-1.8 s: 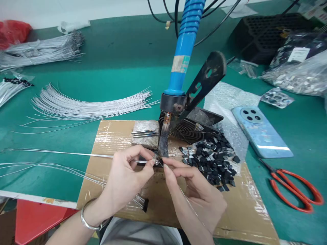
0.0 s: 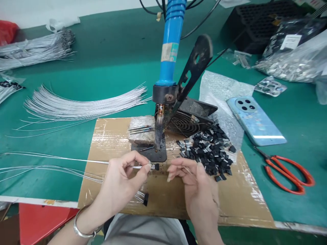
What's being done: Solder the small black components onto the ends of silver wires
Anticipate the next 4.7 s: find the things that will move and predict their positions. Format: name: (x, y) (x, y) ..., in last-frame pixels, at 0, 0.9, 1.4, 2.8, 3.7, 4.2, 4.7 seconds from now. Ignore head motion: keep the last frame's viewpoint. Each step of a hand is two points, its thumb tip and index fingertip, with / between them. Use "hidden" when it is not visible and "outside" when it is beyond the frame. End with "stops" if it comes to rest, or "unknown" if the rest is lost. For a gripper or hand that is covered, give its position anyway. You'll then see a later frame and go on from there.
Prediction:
silver wires with black connector: (84, 161) (87, 161) (89, 163) (70, 159) stops
thin solder wire: (194, 176) (189, 196) (190, 196) hidden hidden hidden (190, 209)
few loose silver wires: hidden hidden hidden hidden (107, 98) (62, 150) (78, 171)
left hand: (147, 165)/(148, 171) (147, 170)/(148, 177) (148, 171)/(147, 178) (113, 131)/(117, 129) (100, 104)/(100, 107) (60, 149)/(55, 155) (93, 182)/(88, 187)
right hand: (202, 165)/(174, 164) (163, 169)/(157, 172) (163, 167)/(159, 176) unknown

